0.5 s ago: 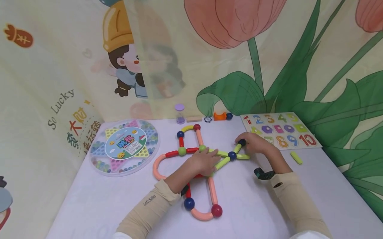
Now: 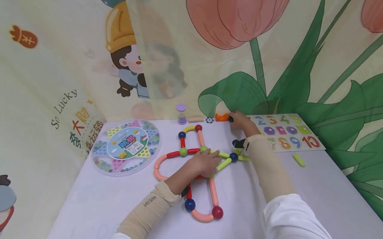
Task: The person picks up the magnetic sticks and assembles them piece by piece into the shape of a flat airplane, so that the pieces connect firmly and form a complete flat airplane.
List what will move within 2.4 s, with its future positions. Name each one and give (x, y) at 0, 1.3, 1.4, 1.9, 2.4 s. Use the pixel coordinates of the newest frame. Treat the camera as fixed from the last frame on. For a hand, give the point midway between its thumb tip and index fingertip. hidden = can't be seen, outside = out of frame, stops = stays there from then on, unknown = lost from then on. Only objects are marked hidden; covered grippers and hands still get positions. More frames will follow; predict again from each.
dark blue magnetic ball: (231, 119) (256, 161) stops
lime green magnetic stick: (299, 160) (295, 158) (295, 157) (255, 150) (250, 153)

